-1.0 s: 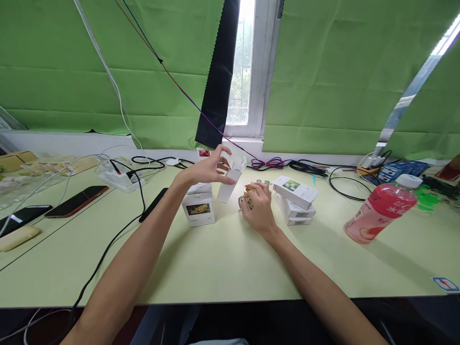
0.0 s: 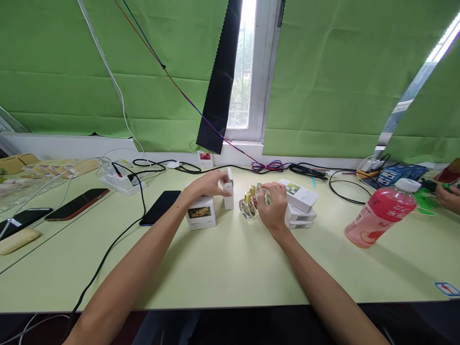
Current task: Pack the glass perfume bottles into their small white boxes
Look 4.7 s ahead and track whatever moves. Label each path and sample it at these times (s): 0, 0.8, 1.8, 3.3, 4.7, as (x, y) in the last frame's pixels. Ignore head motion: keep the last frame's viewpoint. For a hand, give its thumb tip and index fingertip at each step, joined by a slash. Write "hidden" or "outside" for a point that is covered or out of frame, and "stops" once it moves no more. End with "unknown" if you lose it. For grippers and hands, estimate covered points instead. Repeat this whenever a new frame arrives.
glass perfume bottle with silver cap: (266, 198) (267, 201) (262, 207) (247, 214) (248, 218)
left hand: (232, 195)/(228, 186) (235, 184)/(237, 179) (250, 228)/(252, 220) (251, 224)/(244, 221) (254, 229)/(250, 206)
right hand: (263, 190)/(259, 191) (268, 190)/(262, 186) (263, 188)/(265, 194) (247, 198)/(250, 198) (282, 197)/(282, 184)

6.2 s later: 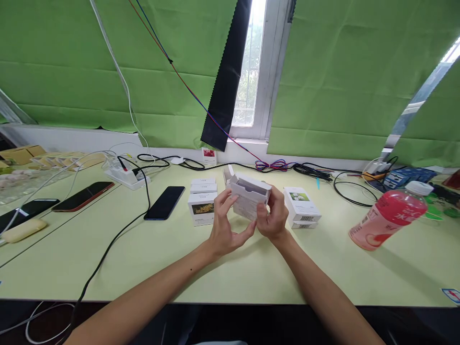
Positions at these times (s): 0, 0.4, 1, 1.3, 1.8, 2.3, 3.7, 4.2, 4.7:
white perfume box with green flower picture: (249, 196) (243, 203) (245, 209) (246, 209) (247, 211) (249, 213) (258, 232) (248, 237) (240, 251)
glass perfume bottle with silver cap: (262, 214) (262, 214) (262, 214) (262, 214) (262, 214) (264, 215) (258, 207) (259, 201) (256, 206)
left hand: (253, 220)/(237, 197) (251, 217)/(236, 189) (253, 221)/(241, 197) (253, 220)/(240, 201) (254, 221)/(243, 204) (256, 228)/(246, 200) (261, 244)/(260, 222) (254, 220)/(258, 220) (254, 229)/(242, 227)
right hand: (257, 204)/(264, 184) (251, 198)/(254, 195) (268, 188)/(261, 199) (265, 187)/(267, 203) (255, 196)/(258, 202) (261, 205)/(265, 206) (251, 198)/(268, 205) (253, 205)/(265, 206) (248, 207)/(260, 208)

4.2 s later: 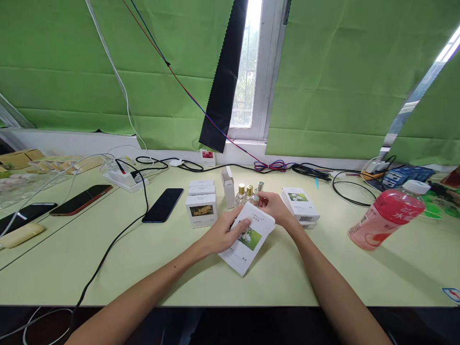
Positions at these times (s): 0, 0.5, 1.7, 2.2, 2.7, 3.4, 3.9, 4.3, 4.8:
white perfume box with green flower picture: (247, 239) (239, 252) (237, 254) (237, 252) (238, 240) stops
glass perfume bottle with silver cap: (257, 202) (254, 207) (255, 208) (253, 207) (254, 208) (256, 210) (260, 213) (259, 214) (257, 210)
left hand: (252, 221)/(256, 221) (252, 230)/(241, 229) (252, 254)/(260, 231) (252, 255)/(260, 228) (255, 243)/(257, 216) (250, 244)/(250, 222) (249, 244)/(246, 224) (246, 209)/(248, 223) (254, 223)/(247, 225)
right hand: (252, 207)/(264, 207) (247, 208)/(259, 209) (249, 213)/(253, 206) (249, 212)/(251, 202) (250, 208)/(252, 199) (253, 202)/(254, 197) (256, 206)/(257, 203) (246, 208)/(256, 211) (248, 211)/(266, 210)

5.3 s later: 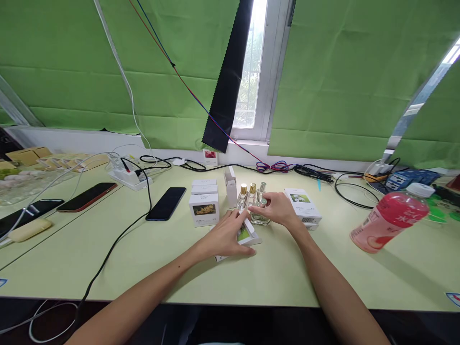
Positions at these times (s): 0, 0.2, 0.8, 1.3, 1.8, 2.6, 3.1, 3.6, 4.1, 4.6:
white perfume box with green flower picture: (238, 239) (238, 238) (238, 235) (237, 234) (239, 231) (244, 227) stops
left hand: (255, 253)/(252, 226) (253, 248)/(252, 223) (251, 238)/(248, 222) (251, 236)/(246, 219) (255, 235)/(249, 209) (258, 232)/(250, 203) (259, 232)/(252, 204) stops
right hand: (250, 207)/(270, 209) (250, 210)/(263, 210) (254, 213)/(251, 206) (255, 203)/(258, 200) (256, 199)/(259, 200) (252, 201)/(257, 202) (250, 203)/(254, 204) (249, 200)/(253, 204) (249, 198)/(252, 205) (249, 193)/(251, 205)

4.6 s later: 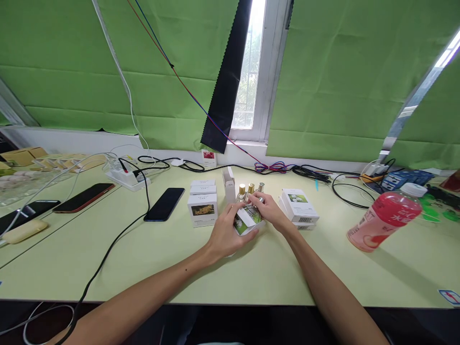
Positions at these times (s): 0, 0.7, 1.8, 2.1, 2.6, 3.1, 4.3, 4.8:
glass perfume bottle with silver cap: (253, 209) (253, 209) (260, 216) (261, 216) (261, 218) (261, 217) (258, 221) (255, 213)
left hand: (257, 229)/(249, 205) (257, 228)/(250, 206) (260, 234)/(256, 210) (260, 234)/(256, 210) (261, 235)/(256, 209) (261, 235)/(257, 211) (260, 239)/(259, 215) (259, 233)/(256, 211)
right hand: (247, 193)/(249, 205) (252, 194)/(250, 206) (266, 202)/(253, 208) (266, 204)/(254, 209) (266, 205)/(252, 209) (265, 205)/(252, 211) (255, 205)/(258, 217) (258, 201)/(255, 210)

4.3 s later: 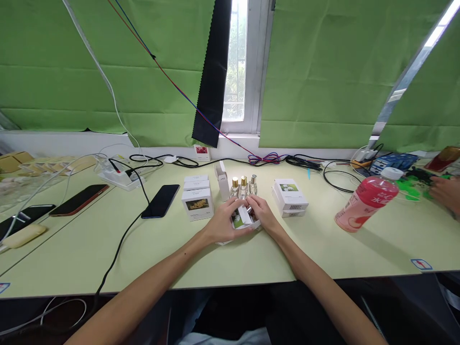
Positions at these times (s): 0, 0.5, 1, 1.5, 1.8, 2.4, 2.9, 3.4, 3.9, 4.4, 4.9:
glass perfume bottle with silver cap: (251, 212) (248, 205) (247, 204) (246, 203) (246, 204) hidden hidden hidden hidden hidden (242, 205)
left hand: (253, 228)/(251, 206) (252, 223)/(248, 202) (251, 218)/(244, 200) (249, 215)/(241, 198) (249, 215)/(240, 198) (250, 219)/(243, 201) (249, 219)/(242, 201) (250, 218)/(241, 201) (249, 221)/(242, 202) (249, 218)/(241, 201) (247, 219)/(235, 198)
right hand: (247, 197)/(251, 208) (250, 193)/(248, 202) (249, 194)/(247, 202) (247, 196)/(246, 203) (247, 198)/(246, 203) (243, 200)/(240, 205) (241, 202)/(241, 210) (241, 204)/(238, 209) (240, 205)/(238, 209) (244, 197)/(246, 199) (247, 197)/(246, 193)

